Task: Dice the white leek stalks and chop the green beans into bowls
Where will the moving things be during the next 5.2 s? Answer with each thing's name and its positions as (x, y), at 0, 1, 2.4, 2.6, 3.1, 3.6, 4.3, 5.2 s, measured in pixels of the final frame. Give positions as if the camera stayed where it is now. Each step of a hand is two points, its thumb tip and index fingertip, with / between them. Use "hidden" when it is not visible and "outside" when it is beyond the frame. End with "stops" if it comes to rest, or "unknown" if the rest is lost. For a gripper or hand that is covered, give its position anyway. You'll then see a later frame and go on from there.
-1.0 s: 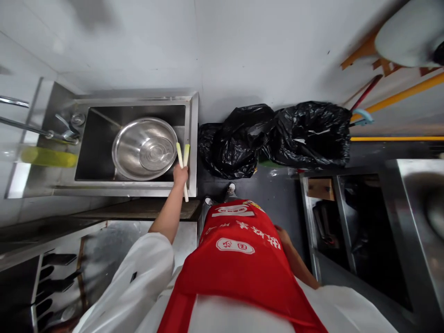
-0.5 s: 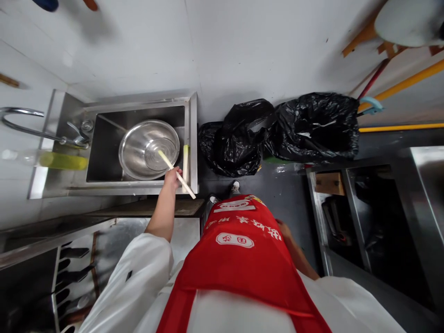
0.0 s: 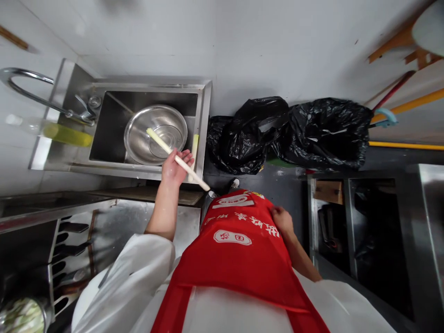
long white leek stalk: (178, 160) (342, 99) (373, 85) (399, 74) (400, 72) (416, 66) (411, 47) (402, 55)
left hand: (178, 148)/(180, 157) (386, 36)/(359, 42) outside/(384, 8) (422, 18)/(391, 45) (419, 51)/(406, 62) (428, 32)/(414, 63) outside/(423, 70) (418, 55)/(395, 73)
right hand: (270, 207)/(267, 210) (335, 134)/(316, 143) (396, 109)/(376, 117) (398, 108)/(379, 115) (400, 104)/(386, 106) (421, 90)/(400, 108) (409, 86)/(398, 101) (421, 79)/(393, 94)

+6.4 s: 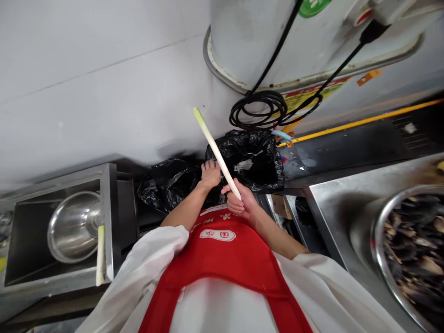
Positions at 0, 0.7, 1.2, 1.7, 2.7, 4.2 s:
long white leek stalk: (217, 154) (189, 176) (189, 175) (195, 184) (169, 176) (193, 183)
left hand: (226, 162)/(223, 168) (176, 157)/(176, 159) (179, 154)/(176, 155) (190, 161)/(187, 161) (141, 160)/(149, 158) (184, 166)/(183, 164)
right hand: (232, 179)/(224, 193) (203, 187)/(203, 195) (204, 189)/(201, 193) (208, 196)/(206, 198) (241, 169)/(242, 164) (201, 178)/(203, 181)

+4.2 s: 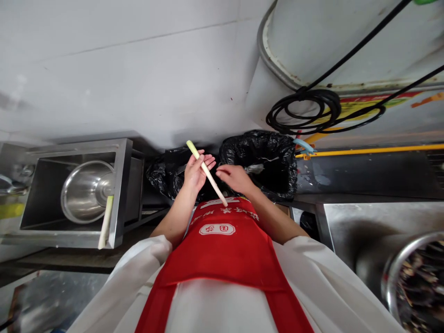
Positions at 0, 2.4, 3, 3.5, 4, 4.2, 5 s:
long white leek stalk: (207, 173) outside outside stops
long white leek stalk: (105, 222) (105, 222) (107, 224) outside outside outside (67, 302)
left hand: (204, 154)/(203, 152) outside outside outside/(44, 331) outside outside outside/(69, 302)
right hand: (217, 170)/(218, 173) (165, 277)/(174, 277) (105, 237)/(108, 237) outside outside outside (65, 281)/(80, 282)

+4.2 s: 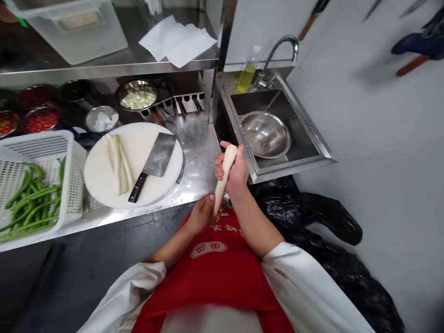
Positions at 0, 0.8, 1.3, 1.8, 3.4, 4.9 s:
long white leek stalk: (222, 181) (330, 214) outside outside (221, 256) (99, 156)
left hand: (215, 194)/(220, 206) (327, 215)/(314, 211) (407, 242)/(391, 253) (394, 236)/(402, 241) (186, 245)/(185, 248) (110, 154)/(111, 150)
right hand: (245, 141)/(220, 143) (330, 202)/(319, 208) (441, 290)/(418, 284) outside (247, 242)/(238, 244) (137, 179)/(147, 171)

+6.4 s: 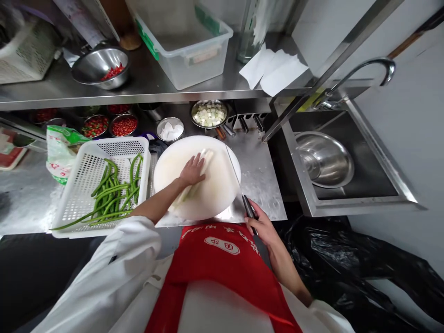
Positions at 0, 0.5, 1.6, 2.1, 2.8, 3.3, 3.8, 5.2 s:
bunch of white leek stalks: (194, 176) (179, 182) (179, 183) (178, 185) (179, 184) (184, 174) (196, 172) (177, 183)
black-handled cleaver: (237, 181) (221, 178) (217, 172) (217, 177) (197, 156) (214, 168) (213, 167) (213, 173)
left hand: (204, 175)/(203, 159) (190, 177)/(191, 175) (205, 179)/(202, 170) (205, 177)/(202, 171) (199, 183)/(199, 173) (182, 160)/(175, 162) (181, 173)/(199, 164) (194, 184)/(183, 167)
right hand: (244, 218)/(245, 198) (242, 212)/(232, 193) (228, 191)/(224, 185) (228, 196)/(225, 189) (212, 176)/(210, 175) (226, 186)/(223, 188) (226, 187)/(223, 189) (223, 194)/(219, 187)

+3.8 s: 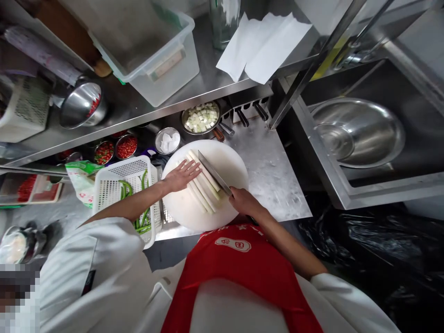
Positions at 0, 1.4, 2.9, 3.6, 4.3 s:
bunch of white leek stalks: (200, 182) (175, 198) (177, 194) stops
black-handled cleaver: (216, 175) (214, 181) (213, 181) (208, 179) (195, 166)
left hand: (185, 186)/(201, 173) (200, 195)/(186, 180) (198, 186)/(198, 181) (207, 190)/(199, 180) (205, 190)/(197, 179)
right hand: (232, 196)/(229, 197) (230, 204)/(225, 195) (227, 206)/(224, 197) (223, 204)/(222, 200) (210, 187)/(210, 186)

